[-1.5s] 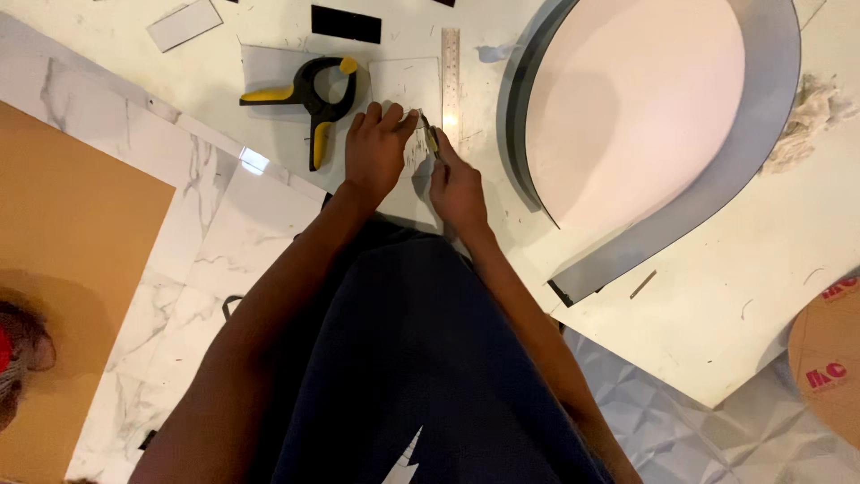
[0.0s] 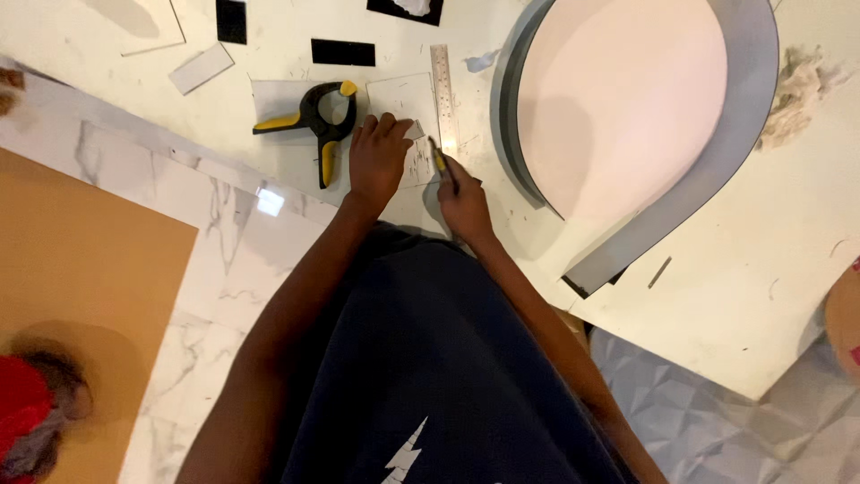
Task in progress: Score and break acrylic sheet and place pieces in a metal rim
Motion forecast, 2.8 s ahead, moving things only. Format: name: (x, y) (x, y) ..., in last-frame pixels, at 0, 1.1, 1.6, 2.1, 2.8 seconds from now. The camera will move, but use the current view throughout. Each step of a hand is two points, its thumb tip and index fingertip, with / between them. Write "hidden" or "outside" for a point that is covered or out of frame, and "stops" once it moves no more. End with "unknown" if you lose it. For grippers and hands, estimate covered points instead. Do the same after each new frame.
yellow and black utility knife: (441, 161) (442, 184) (437, 186) (478, 181) (465, 189)
small pale grey acrylic piece: (413, 130) (416, 159) (414, 164) (415, 155) (407, 72)
left hand: (409, 142)/(411, 125) (419, 151)/(412, 165) (427, 164)/(417, 169) (413, 163)/(418, 153) (383, 69)/(398, 52)
right hand: (447, 180)/(443, 155) (450, 205)/(452, 181) (444, 208)/(447, 183) (478, 204)/(486, 192) (460, 208)/(478, 201)

